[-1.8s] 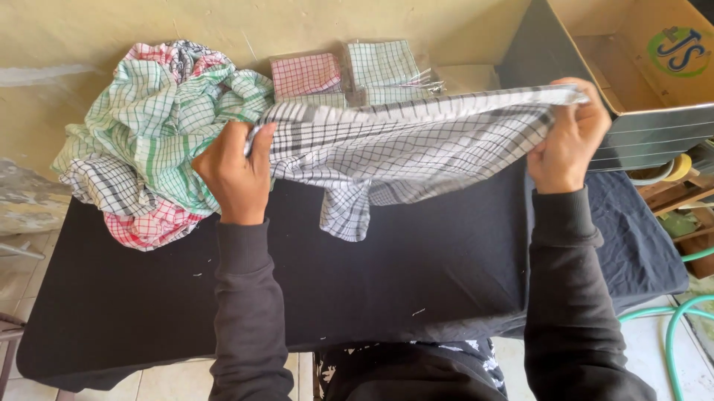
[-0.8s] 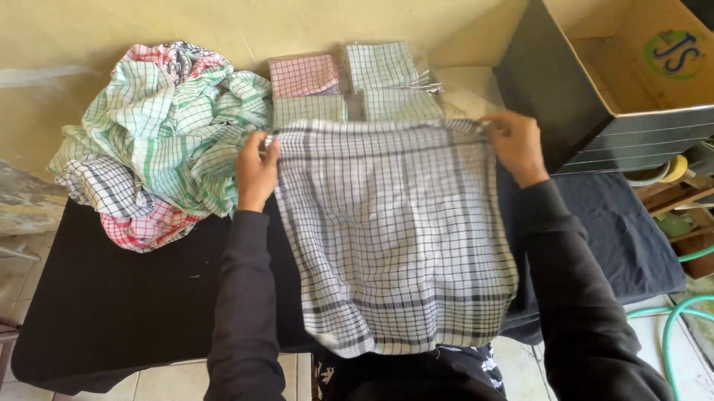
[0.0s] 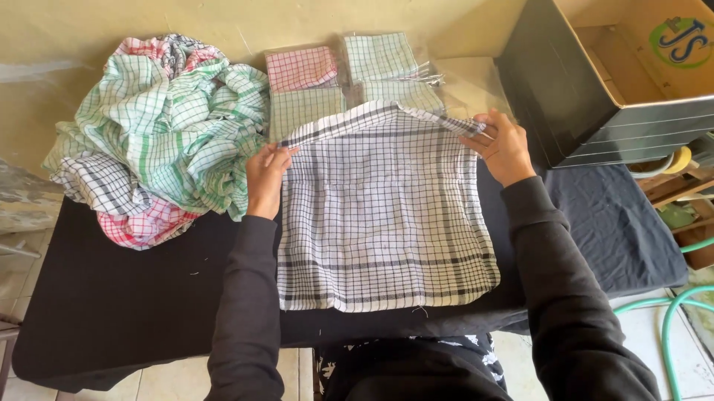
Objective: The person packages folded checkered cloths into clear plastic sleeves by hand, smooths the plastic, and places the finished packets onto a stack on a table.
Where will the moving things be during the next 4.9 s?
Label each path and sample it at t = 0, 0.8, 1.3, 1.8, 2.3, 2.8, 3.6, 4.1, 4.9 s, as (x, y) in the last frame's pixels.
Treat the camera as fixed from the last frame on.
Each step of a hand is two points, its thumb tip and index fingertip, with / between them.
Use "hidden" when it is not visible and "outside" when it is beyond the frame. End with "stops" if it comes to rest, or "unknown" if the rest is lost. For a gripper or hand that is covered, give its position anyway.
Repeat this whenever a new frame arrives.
black and white checkered cloth: (385, 212) (387, 235) (388, 240) (385, 236) (384, 232) (383, 233) (383, 236) stops
left hand: (289, 149)/(291, 150) (288, 218)/(288, 204) (304, 175)/(299, 160) (296, 187)/(291, 179) (291, 213)/(271, 183) (292, 270)/(270, 227) (280, 240)/(279, 219) (281, 185)/(277, 172) (285, 180)/(287, 174)
right hand: (491, 111)/(478, 120) (488, 209)/(479, 202) (469, 174)/(464, 157) (456, 169)/(460, 165) (461, 161)/(464, 160) (471, 238)/(480, 181) (483, 216)/(489, 194) (466, 166)/(469, 148) (475, 165)/(476, 153)

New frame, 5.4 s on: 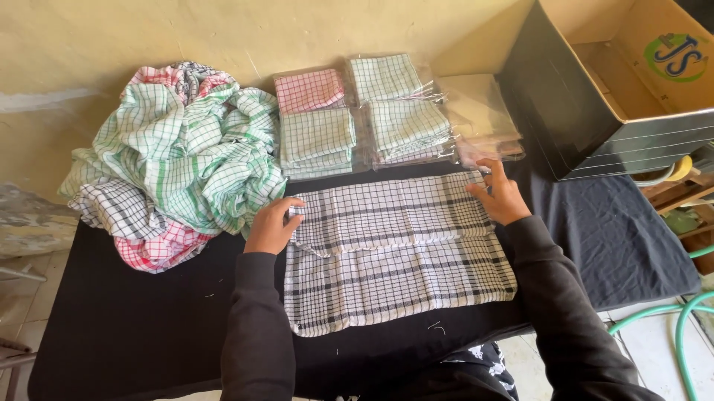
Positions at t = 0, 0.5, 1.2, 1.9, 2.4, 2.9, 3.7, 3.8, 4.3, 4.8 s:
left hand: (300, 216)/(304, 204) (306, 244)/(291, 205) (315, 204)/(316, 199) (322, 207)/(315, 189) (306, 205)/(289, 189) (338, 212)/(335, 189) (317, 253)/(307, 221) (308, 276)/(303, 241) (296, 217)/(281, 200) (292, 201)/(286, 191)
right hand: (470, 187)/(479, 164) (470, 189)/(477, 169) (461, 188)/(457, 177) (456, 189)/(452, 170) (463, 178)/(468, 170) (429, 204)/(425, 179) (462, 215)/(456, 190) (480, 232)/(478, 214) (470, 188)/(476, 169) (468, 183)/(478, 159)

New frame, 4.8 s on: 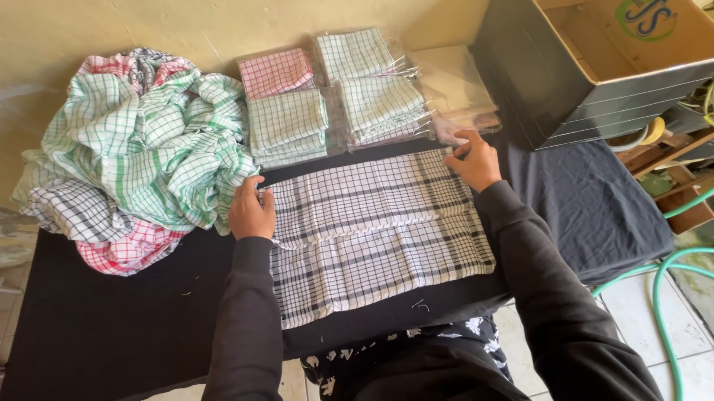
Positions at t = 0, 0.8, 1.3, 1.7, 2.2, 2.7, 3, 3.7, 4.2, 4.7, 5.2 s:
black and white checkered cloth: (376, 234) (375, 234) (375, 235) (378, 237) (376, 236) (370, 233) (371, 225) (369, 208) (367, 203) stops
left hand: (269, 192)/(262, 182) (268, 192)/(265, 183) (266, 192)/(263, 184) (283, 193)/(283, 179) (292, 238)/(288, 211) (301, 321)/(299, 312) (287, 298)/(288, 300) (283, 216)/(277, 212) (273, 195)/(270, 199) (267, 193)/(263, 193) (267, 192)/(263, 189)
right hand: (448, 162)/(456, 136) (447, 161)/(449, 133) (451, 152)/(451, 133) (438, 161)/(436, 142) (439, 194)/(431, 169) (481, 271)/(470, 263) (487, 248)/(473, 245) (454, 182)/(442, 171) (450, 157)/(449, 153) (454, 147)/(453, 142) (449, 148)/(446, 143)

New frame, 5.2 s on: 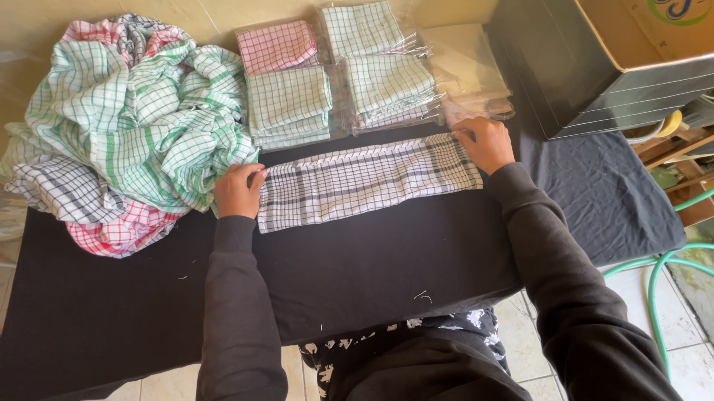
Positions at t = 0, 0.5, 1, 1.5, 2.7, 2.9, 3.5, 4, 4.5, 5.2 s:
left hand: (265, 171)/(261, 168) (264, 172)/(258, 173) (259, 165)/(255, 164) (319, 164)/(315, 159) (350, 183)/(345, 162) (328, 186)/(318, 158) (301, 175)/(289, 156) (328, 183)/(324, 162) (310, 178)/(298, 156) (276, 176)/(263, 161)
right hand: (457, 131)/(454, 125) (457, 131)/(457, 129) (457, 133)/(454, 126) (400, 150)/(400, 145) (399, 172)/(390, 143) (418, 163)/(411, 136) (438, 146)/(431, 131) (355, 186)/(347, 162) (419, 189)/(413, 158) (366, 195)/(353, 184)

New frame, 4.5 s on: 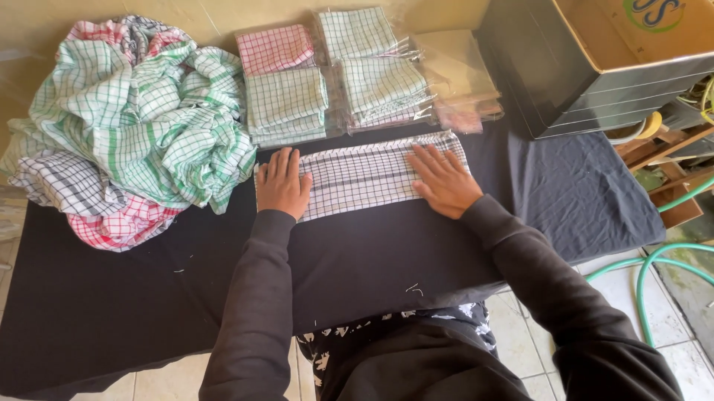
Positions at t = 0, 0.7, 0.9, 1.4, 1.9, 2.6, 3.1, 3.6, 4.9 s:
black and white checkered cloth: (363, 177) (361, 179) (372, 173) (398, 169) (407, 167) (397, 171) stops
left hand: (308, 175)/(297, 153) (275, 172)/(262, 158) (310, 161)/(295, 129) (383, 171)/(377, 140) (369, 202)/(353, 170) (349, 199)/(356, 195) (351, 202)/(361, 198) (371, 166)/(374, 159) (375, 161)/(351, 139)
right hand: (413, 185)/(407, 155) (362, 188)/(350, 178) (342, 177)/(330, 162) (380, 143)/(373, 141) (433, 145)/(444, 145) (430, 156)/(442, 152) (440, 159)/(445, 144) (416, 157)/(408, 144) (397, 139)/(383, 129)

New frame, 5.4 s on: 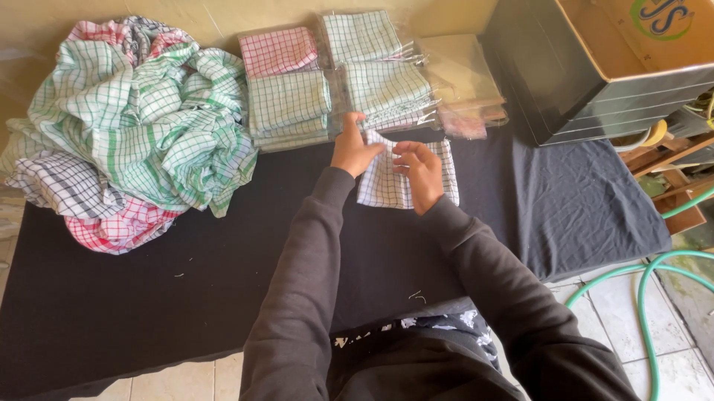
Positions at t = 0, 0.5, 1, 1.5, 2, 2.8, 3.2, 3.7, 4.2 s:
black and white checkered cloth: (405, 174) (428, 171) (433, 170) (426, 176) stops
clear plastic sleeve: (461, 84) (461, 84) (461, 84) (461, 84) (461, 84) (459, 84) (466, 77) (397, 108) (379, 169)
left hand: (383, 147)/(363, 120) (435, 171)/(423, 143) (415, 203)/(426, 191) (413, 213)/(420, 196) (433, 234)/(439, 200) (401, 182)/(405, 167) (392, 176)/(397, 165) (360, 148)/(351, 141) (355, 161)/(351, 141)
right hand: (404, 154)/(397, 145) (430, 157)/(427, 151) (444, 171)/(456, 165) (437, 179)/(454, 169) (417, 181)/(404, 160) (458, 115)/(464, 100) (482, 129)/(499, 73) (455, 115)/(448, 98) (412, 144)/(412, 142)

